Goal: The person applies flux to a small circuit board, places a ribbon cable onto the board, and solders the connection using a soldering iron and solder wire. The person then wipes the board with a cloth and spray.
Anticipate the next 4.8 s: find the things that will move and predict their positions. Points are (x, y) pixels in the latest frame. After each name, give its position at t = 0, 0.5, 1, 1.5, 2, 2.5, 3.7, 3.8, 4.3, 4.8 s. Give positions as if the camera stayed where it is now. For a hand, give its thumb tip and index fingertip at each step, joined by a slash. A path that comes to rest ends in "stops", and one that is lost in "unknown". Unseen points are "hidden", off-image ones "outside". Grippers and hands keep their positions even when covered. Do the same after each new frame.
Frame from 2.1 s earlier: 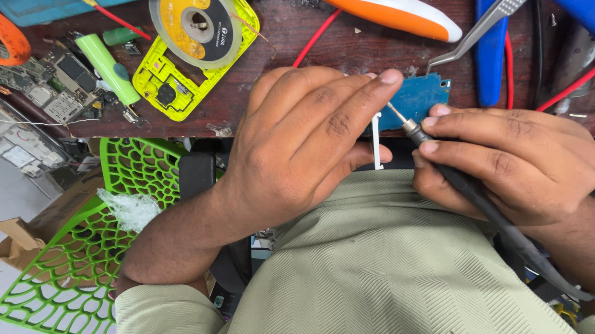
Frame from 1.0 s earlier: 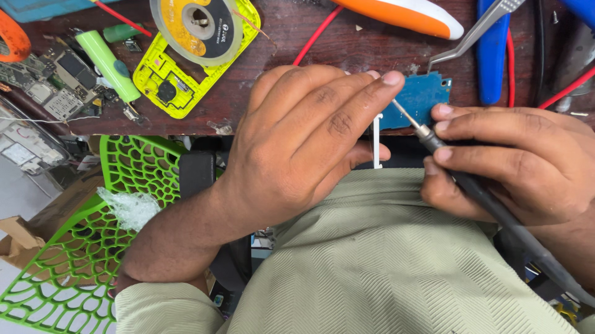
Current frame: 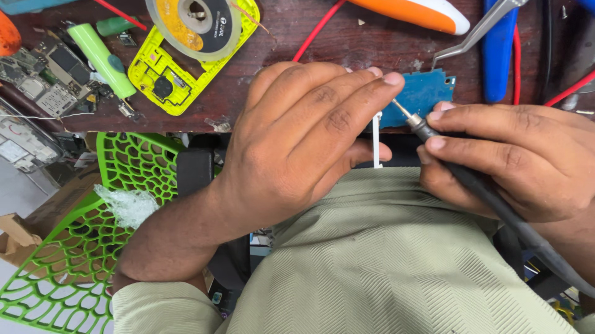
black-handled soldering iron: (478, 186) (480, 185) (478, 185) (476, 184) (477, 184) (474, 187) (481, 200) stops
right hand: (426, 144)/(440, 132) (424, 149)/(443, 131) (426, 148)/(439, 130) (424, 152)/(440, 132) (427, 150)/(443, 131) (421, 152)/(436, 130) (426, 172)/(449, 161) (426, 174)/(446, 162) (424, 176)/(442, 169) (428, 181)/(437, 166)

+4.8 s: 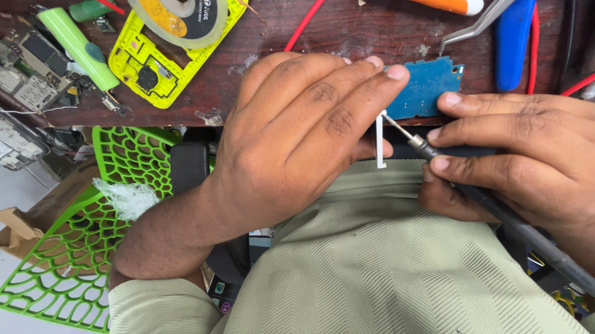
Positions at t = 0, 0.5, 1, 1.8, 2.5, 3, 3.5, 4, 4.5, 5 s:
black-handled soldering iron: (483, 197) (484, 197) (487, 198) (492, 197) (496, 191) (493, 190) (496, 189) (499, 189) stops
white display panel with orange ribbon cable: (379, 139) (377, 142) (371, 143) (344, 105) (346, 97) (352, 94) (354, 90) (352, 93) (356, 94) (355, 87)
left hand: (371, 149)/(386, 79) (365, 150)/(381, 82) (368, 149)/(377, 86) (332, 140)/(343, 86) (334, 126)/(355, 97) (332, 129)/(358, 94) (333, 126)/(362, 87) (335, 127)/(364, 84) (337, 120)/(378, 77) (335, 122)/(366, 80)
right hand: (432, 175)/(441, 159) (430, 170)/(444, 156) (419, 180)/(448, 161) (423, 155)/(454, 145) (435, 149)/(471, 139) (436, 149)/(473, 139) (439, 146)/(475, 135) (442, 148)/(479, 131) (440, 147)/(481, 132) (444, 142)/(483, 128)

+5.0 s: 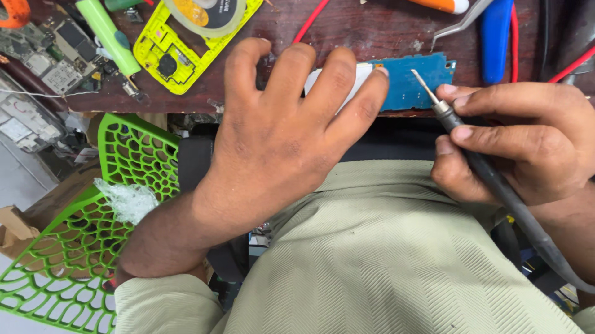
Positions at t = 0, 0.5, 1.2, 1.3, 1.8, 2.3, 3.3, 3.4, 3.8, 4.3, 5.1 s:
black-handled soldering iron: (493, 179) (488, 175) (476, 171) (477, 171) (479, 173) (476, 171) (473, 172) (473, 172) (475, 174) (473, 175) (478, 177)
white display panel with orange ribbon cable: (357, 81) (361, 98) (341, 83) (341, 82) (346, 82) (347, 83) (340, 81) stops
left hand: (337, 114)/(367, 74) (335, 128)/(355, 61) (348, 114)/(359, 64) (348, 114)/(359, 64) (340, 110)/(367, 66) (340, 108)/(364, 68) (337, 125)/(364, 68) stops
right hand: (439, 138)/(475, 123) (428, 139)/(458, 119) (426, 138)/(450, 121) (431, 136)/(454, 121) (435, 136)/(455, 121) (432, 133)/(452, 122) (426, 137)/(445, 124) (426, 139)/(447, 125) (432, 137)/(455, 128) (425, 133)/(449, 127) (428, 134)/(455, 132)

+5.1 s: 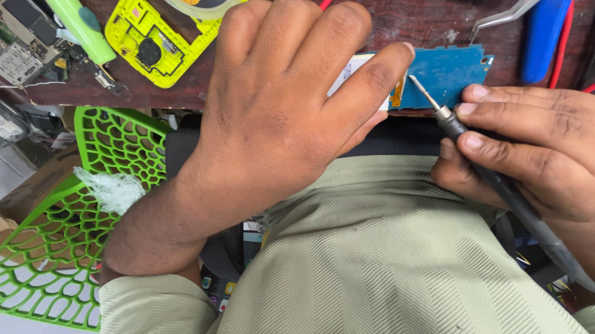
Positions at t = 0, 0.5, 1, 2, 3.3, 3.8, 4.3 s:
right hand: (441, 131)/(476, 131) (442, 131)/(476, 133) (437, 134)/(470, 130) (444, 147)/(474, 138) (447, 149)/(473, 142) (446, 155)/(472, 145) (448, 160)/(470, 145)

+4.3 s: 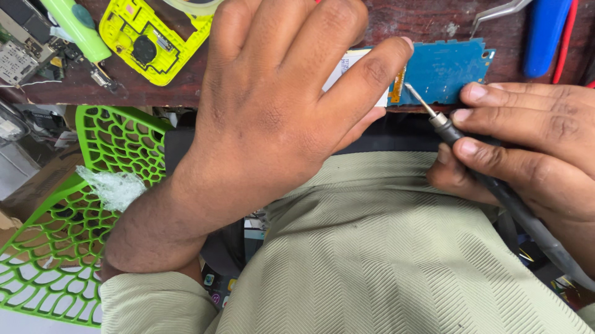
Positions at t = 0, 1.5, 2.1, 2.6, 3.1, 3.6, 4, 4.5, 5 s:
left hand: (345, 123)/(378, 58) (344, 127)/(377, 59) (342, 125)/(367, 67) (342, 126)/(375, 60) (341, 127)/(372, 63) (341, 127)/(369, 67) stops
right hand: (449, 156)/(472, 141) (453, 156)/(469, 143) (449, 153)/(465, 140) (454, 152)/(464, 143) (443, 154)/(458, 153) (453, 159)/(461, 157) (447, 153)/(461, 150) (440, 159)/(445, 148) (455, 163)/(471, 156)

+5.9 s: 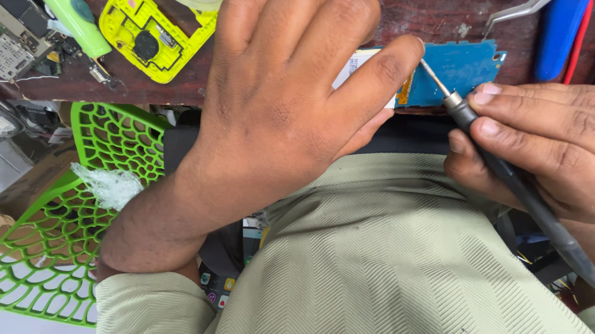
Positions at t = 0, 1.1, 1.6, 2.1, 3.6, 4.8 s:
black-handled soldering iron: (502, 169) outside hidden hidden outside (530, 179)
white display panel with orange ribbon cable: (357, 68) (368, 75) (370, 68) (379, 69) (377, 76) (366, 74)
left hand: (347, 117)/(384, 60) (369, 103)/(407, 37) (371, 95)/(401, 28) (380, 95)/(406, 31) (381, 100)/(399, 40) (363, 105)/(394, 52)
right hand: (455, 134)/(485, 123) outside outside outside (589, 24)/outside (462, 138)/(498, 107)

